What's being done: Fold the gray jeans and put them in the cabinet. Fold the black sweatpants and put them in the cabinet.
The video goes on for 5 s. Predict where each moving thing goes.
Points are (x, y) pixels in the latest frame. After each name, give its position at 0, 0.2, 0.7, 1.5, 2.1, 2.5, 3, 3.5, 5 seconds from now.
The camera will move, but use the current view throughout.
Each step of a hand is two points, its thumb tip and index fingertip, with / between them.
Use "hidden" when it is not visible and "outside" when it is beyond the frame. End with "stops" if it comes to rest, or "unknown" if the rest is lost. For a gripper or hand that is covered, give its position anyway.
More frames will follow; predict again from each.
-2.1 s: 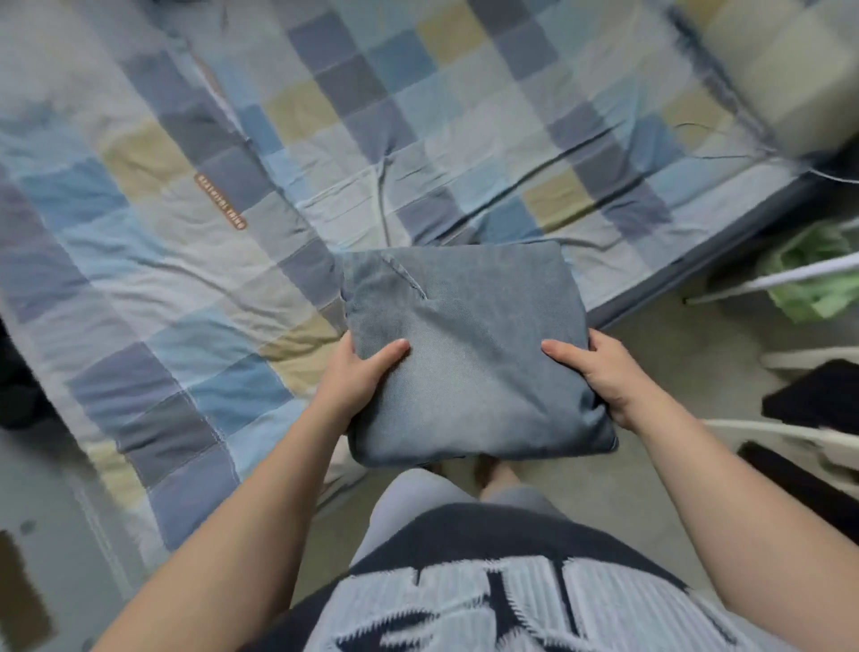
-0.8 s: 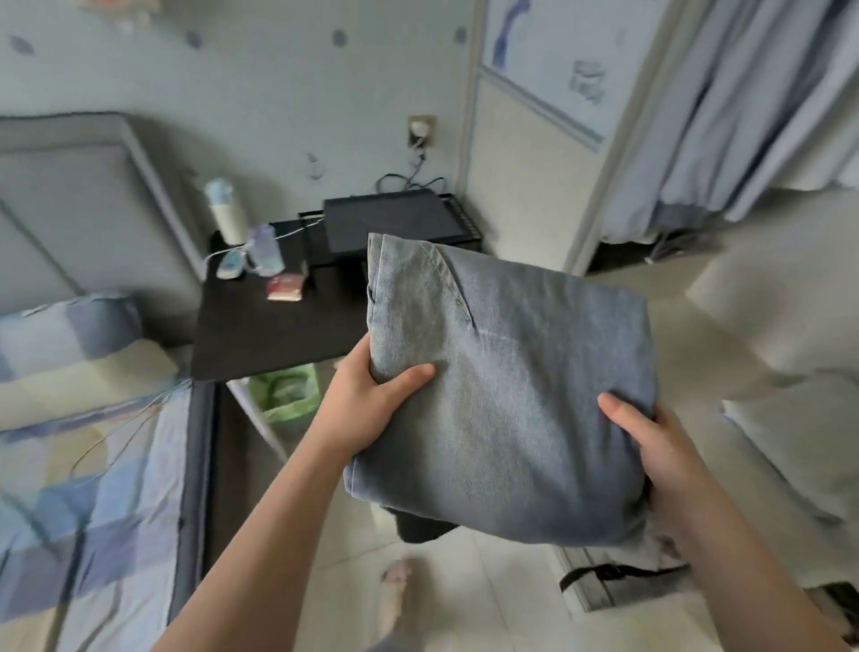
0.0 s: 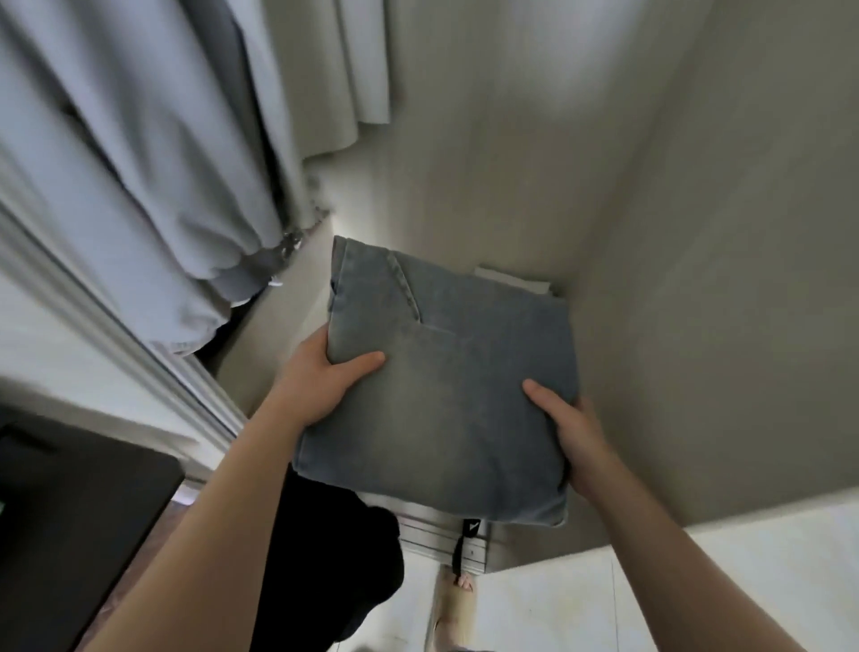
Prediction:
gray jeans: (443, 387) (455, 353) (474, 307) (495, 306) (495, 307) (490, 321) stops
black sweatpants: (326, 558) (326, 558) (326, 558) (326, 558) (326, 558) (326, 558) (326, 558) (326, 558) (252, 614)
left hand: (380, 354)/(365, 328) (398, 333)/(385, 307) (437, 302)/(429, 288) (487, 309)/(480, 291) (487, 330)/(481, 309) (477, 357)/(475, 347) (433, 401)/(418, 368) outside/(293, 603) outside
right hand: (525, 384)/(526, 378) (509, 360)/(521, 360) (522, 318)/(531, 322) (509, 315)/(525, 297) (504, 333)/(523, 309) (493, 361)/(509, 348) (472, 427)/(483, 385) (421, 598)/(407, 524) outside

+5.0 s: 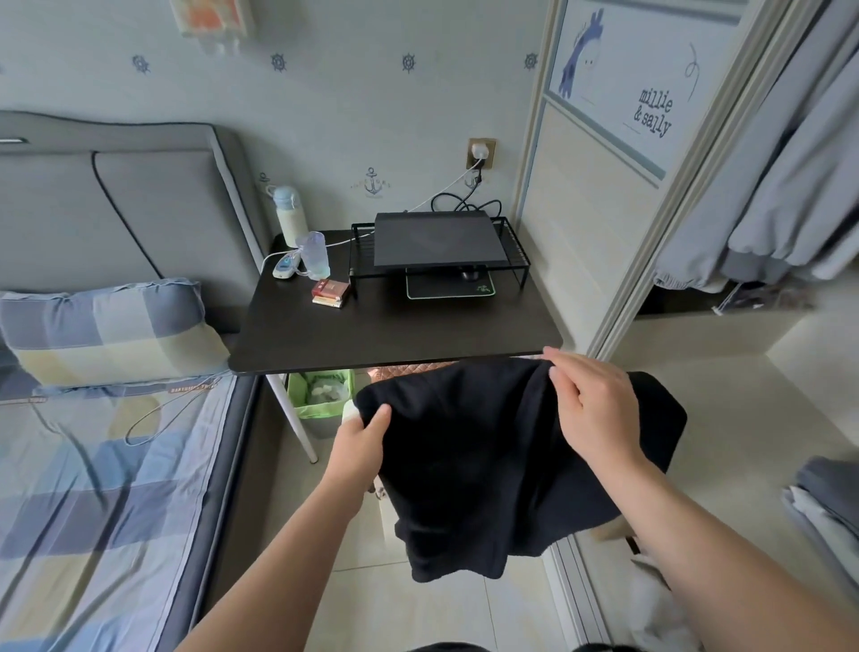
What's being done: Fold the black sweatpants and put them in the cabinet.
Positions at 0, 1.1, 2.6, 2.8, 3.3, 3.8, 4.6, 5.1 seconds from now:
black sweatpants: (483, 457) outside outside outside outside outside outside outside
left hand: (382, 403)/(387, 410) outside outside outside outside outside outside outside
right hand: (562, 369)/(550, 355) outside outside outside outside outside outside outside

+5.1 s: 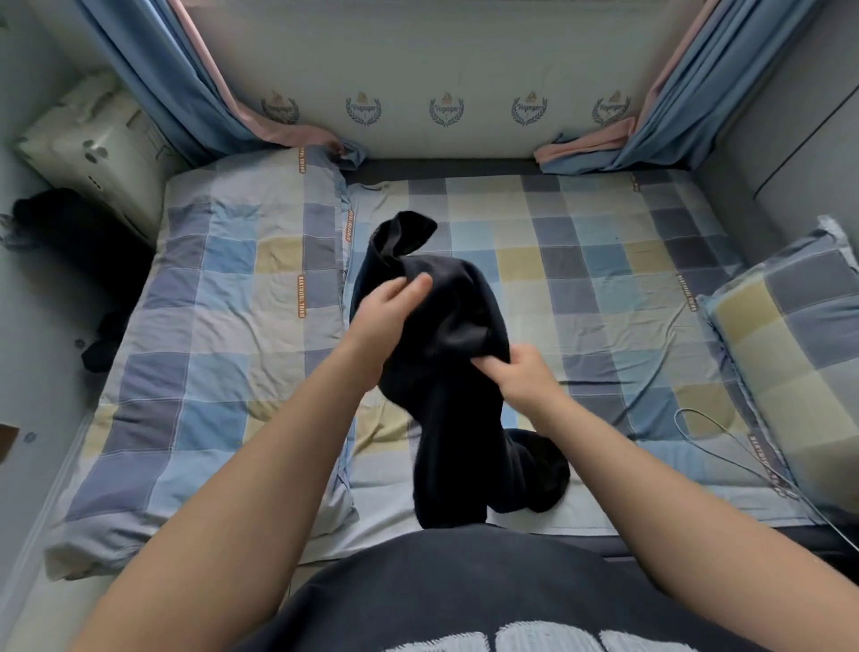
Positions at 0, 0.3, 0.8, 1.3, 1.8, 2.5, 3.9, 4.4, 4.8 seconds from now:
black sweatpants: (450, 376) (480, 407) (457, 393) (472, 407) (477, 415) (452, 431) outside outside outside
left hand: (434, 276)/(438, 282) (481, 385)/(402, 326) (406, 329)/(415, 337) (445, 303)/(441, 317) (411, 358)/(419, 364) (324, 408)/(339, 398) unknown
right hand: (472, 358)/(469, 368) (477, 272)/(468, 278) (471, 349)/(483, 312) (483, 333)/(483, 350) (543, 351)/(513, 346) (572, 388)/(550, 375) unknown

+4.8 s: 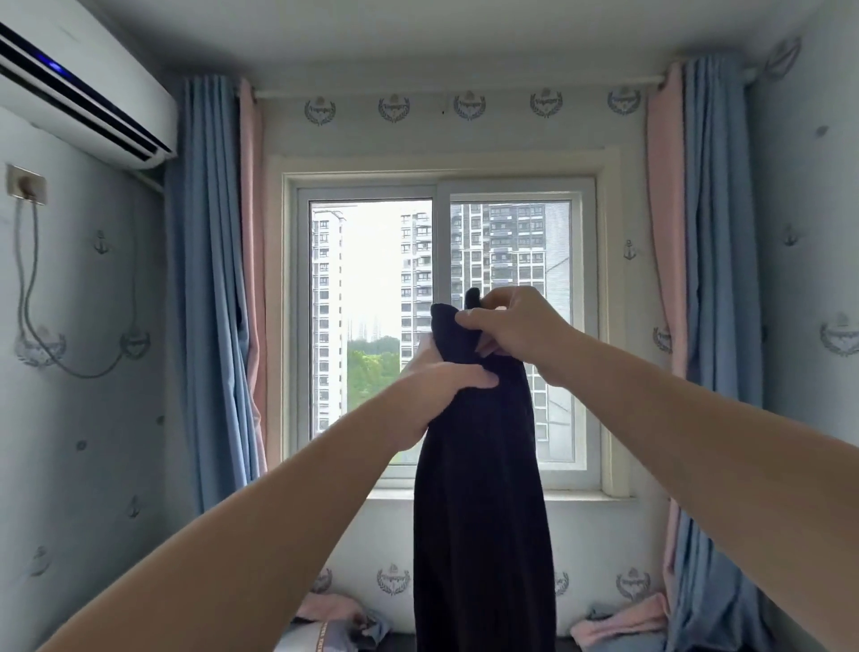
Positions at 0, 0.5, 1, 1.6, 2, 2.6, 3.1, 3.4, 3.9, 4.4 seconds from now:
black sweatpants: (481, 497) (461, 484) (403, 516) outside outside outside outside outside stops
left hand: (493, 388)/(486, 352) (383, 367)/(398, 340) (235, 314)/(228, 285) unknown
right hand: (457, 318)/(471, 324) (458, 401)/(447, 415) (420, 342)/(423, 329) unknown

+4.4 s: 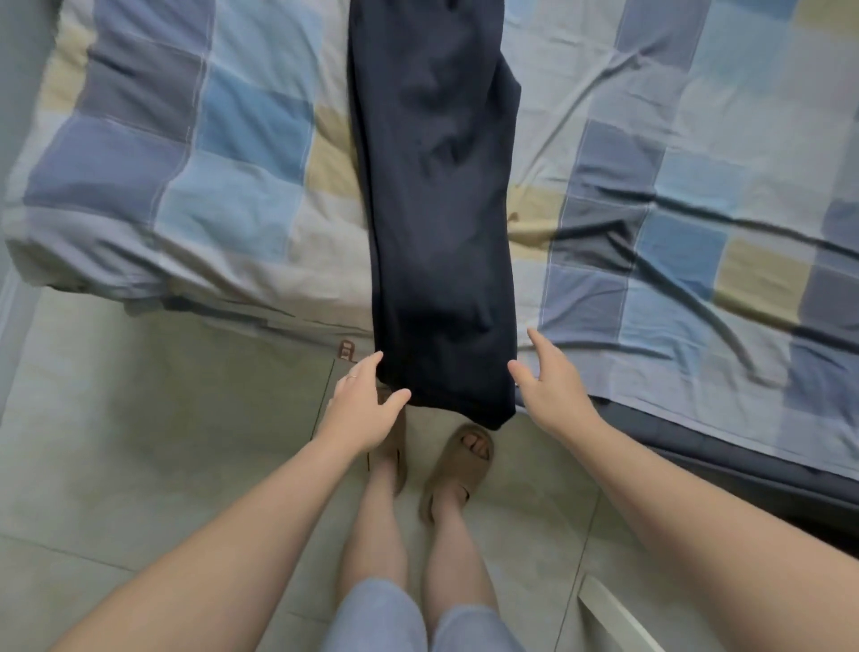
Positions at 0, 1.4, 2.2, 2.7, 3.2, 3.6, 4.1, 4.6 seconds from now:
black sweatpants: (438, 215) (442, 267) (397, 429) (396, 369) (403, 231) (413, 206) (419, 209) (416, 181)
left hand: (405, 389)/(379, 350) (323, 538)/(333, 518) outside outside (236, 219)/(242, 228) (316, 46)/(329, 46) (378, 22)/(388, 46) (385, 235)/(344, 195)
right hand: (512, 359)/(528, 327) (487, 569)/(486, 554) outside outside (531, 260)/(525, 268) (525, 58)/(519, 63) (495, 43)/(491, 52) (475, 242)/(511, 239)

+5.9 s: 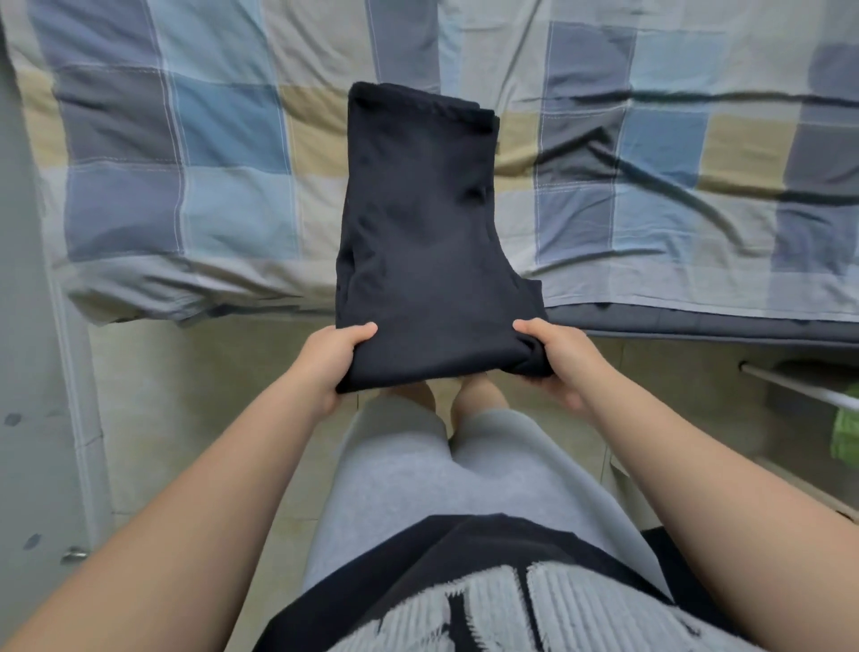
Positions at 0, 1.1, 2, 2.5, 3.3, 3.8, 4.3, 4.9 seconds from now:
black sweatpants: (429, 249) (428, 166) (488, 228) outside outside outside outside outside
left hand: (377, 328)/(375, 325) (417, 165)/(356, 103) (450, 177)/(430, 190) outside outside outside outside outside
right hand: (512, 327)/(507, 332) (459, 178)/(502, 146) (572, 231)/(545, 243) outside outside outside outside outside

